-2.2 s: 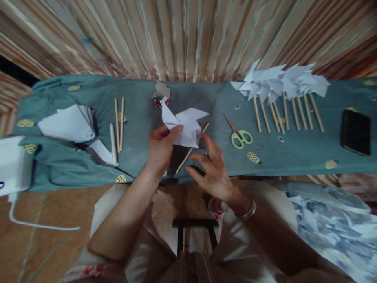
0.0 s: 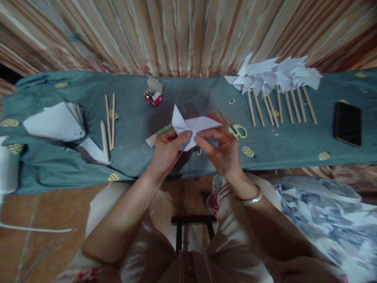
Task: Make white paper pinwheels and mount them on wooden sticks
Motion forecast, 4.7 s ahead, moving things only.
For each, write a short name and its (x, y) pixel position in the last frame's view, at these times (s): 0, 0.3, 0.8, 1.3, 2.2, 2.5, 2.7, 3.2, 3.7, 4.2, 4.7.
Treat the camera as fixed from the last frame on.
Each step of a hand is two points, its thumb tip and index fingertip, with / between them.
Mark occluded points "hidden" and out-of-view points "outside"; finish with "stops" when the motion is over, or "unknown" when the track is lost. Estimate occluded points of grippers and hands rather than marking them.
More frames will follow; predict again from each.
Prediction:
white paper pinwheel: (192, 130) (194, 130) (194, 130) (194, 131) (180, 124) (172, 123) (172, 122) (174, 124) (176, 126) (180, 128) (191, 136)
left hand: (194, 132)/(193, 129) (196, 133)/(195, 128) (197, 134)/(195, 131) (198, 134)/(195, 131) (183, 128)/(179, 125) (175, 125)/(170, 124) (173, 126)/(171, 124) (175, 126)/(173, 125) (178, 128)/(175, 127) (182, 130)/(181, 129) (194, 139)/(193, 138)
right hand: (196, 138)/(196, 138) (197, 137)/(197, 138) (198, 137)/(198, 139) (198, 137)/(199, 139) (211, 131)/(210, 133) (206, 142)/(202, 142) (199, 146)/(197, 145) (193, 152)/(190, 154) (198, 152)/(195, 150) (197, 149)/(196, 150) (195, 144)/(194, 144)

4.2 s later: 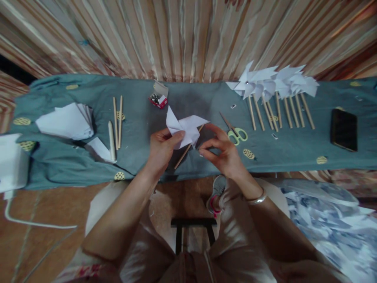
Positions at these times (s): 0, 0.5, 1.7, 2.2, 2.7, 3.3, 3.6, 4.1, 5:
white paper pinwheel: (186, 130) (195, 137) (196, 139) (195, 139) (194, 138) (193, 140) (193, 143) stops
left hand: (187, 131)/(186, 130) (198, 140)/(198, 139) (199, 143)/(198, 140) (201, 144)/(199, 140) (201, 143)/(198, 140) (199, 144)/(196, 141) (198, 147)/(196, 142) (199, 150)/(197, 149) (197, 146)/(194, 145)
right hand: (201, 150)/(200, 151) (199, 145)/(198, 145) (199, 146)/(200, 145) (199, 146)/(200, 146) (196, 144)/(199, 145) (193, 146)/(202, 120) (194, 149)/(195, 138) (195, 152)/(196, 148) (193, 147)/(196, 145)

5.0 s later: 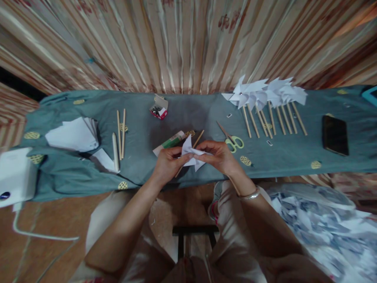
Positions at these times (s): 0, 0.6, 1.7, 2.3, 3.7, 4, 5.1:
white paper pinwheel: (193, 153) (193, 153) (195, 151) (194, 151) (212, 163) (207, 178) (194, 171)
wooden stick: (190, 153) (190, 153) (190, 153) (190, 153) (192, 158) (199, 181) (194, 183)
left hand: (196, 156)/(194, 155) (195, 155)/(194, 153) (195, 155)/(194, 153) (197, 156)/(194, 152) (192, 164)/(194, 158) (199, 190)/(199, 188) (195, 189)/(193, 187)
right hand: (192, 157)/(195, 155) (192, 155)/(195, 154) (193, 154)/(197, 147) (194, 155)/(197, 151) (216, 169)/(218, 167) (211, 181)/(211, 180) (200, 170)/(197, 171)

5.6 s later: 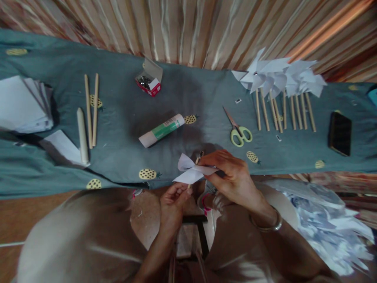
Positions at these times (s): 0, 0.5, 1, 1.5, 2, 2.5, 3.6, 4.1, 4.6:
white paper pinwheel: (194, 169) (193, 170) (193, 169) (193, 169) (195, 161) (194, 158) stops
wooden stick: (190, 182) (190, 184) (190, 184) (190, 184) (190, 187) (192, 202) (194, 205) (187, 204) (192, 205)
left hand: (193, 190)/(188, 188) (193, 190)/(187, 189) (193, 190)/(188, 189) (193, 190)/(188, 189) (196, 190)/(189, 188) (200, 198)/(192, 190) (202, 200)/(195, 192) (196, 198)/(190, 194) (201, 197)/(193, 194)
right hand: (202, 168)/(198, 169) (203, 168)/(197, 171) (203, 169)/(198, 170) (204, 168)/(197, 170) (198, 162)/(198, 162) (195, 157)/(199, 156) (195, 158)/(196, 155) (194, 159)/(197, 155) (192, 161)/(195, 155)

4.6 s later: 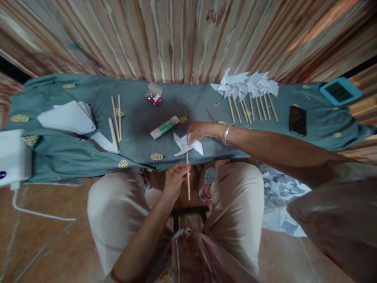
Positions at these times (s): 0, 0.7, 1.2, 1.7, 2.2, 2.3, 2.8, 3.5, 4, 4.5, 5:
white paper pinwheel: (188, 145) (188, 145) (187, 144) (188, 138) (195, 117) (196, 112) (184, 94) (185, 95) (195, 101) stops
wooden stick: (188, 172) (203, 166) (200, 166) (197, 166) (199, 149) (197, 143) (187, 126) (187, 126) (192, 130) stops
small metal thumbtack: hidden hidden hidden (188, 138) (195, 117) (195, 112) (184, 93) (185, 94) (195, 100) stops
left hand: (193, 165)/(189, 167) (205, 161)/(200, 163) (204, 162)/(199, 163) (200, 161)/(196, 162) (205, 143)/(199, 145) (204, 137)/(198, 139) (191, 121)/(188, 123) (190, 123)/(187, 122) (196, 129)/(193, 128) stops
right hand: (187, 147)/(189, 143) (189, 146)/(191, 143) (188, 144)/(190, 142) (187, 136)/(189, 138) (210, 110)/(202, 119) (212, 110)/(203, 118) (189, 130)/(190, 137) (191, 128)/(190, 136) (206, 110)/(204, 109) (204, 111)/(203, 110) (199, 116)/(200, 116)

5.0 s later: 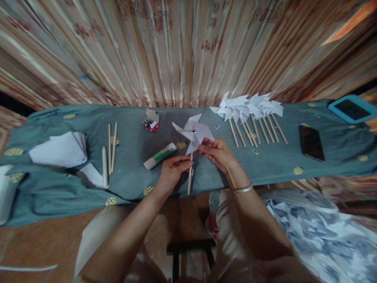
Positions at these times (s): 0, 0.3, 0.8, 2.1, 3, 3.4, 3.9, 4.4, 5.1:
right hand: (197, 149)/(199, 146) (207, 140)/(204, 141) (210, 138)/(212, 141) (198, 147)/(201, 151) (193, 150)/(196, 153) (211, 137)/(211, 148) (212, 135)/(212, 139) (207, 139)/(209, 143) (209, 138)/(209, 143)

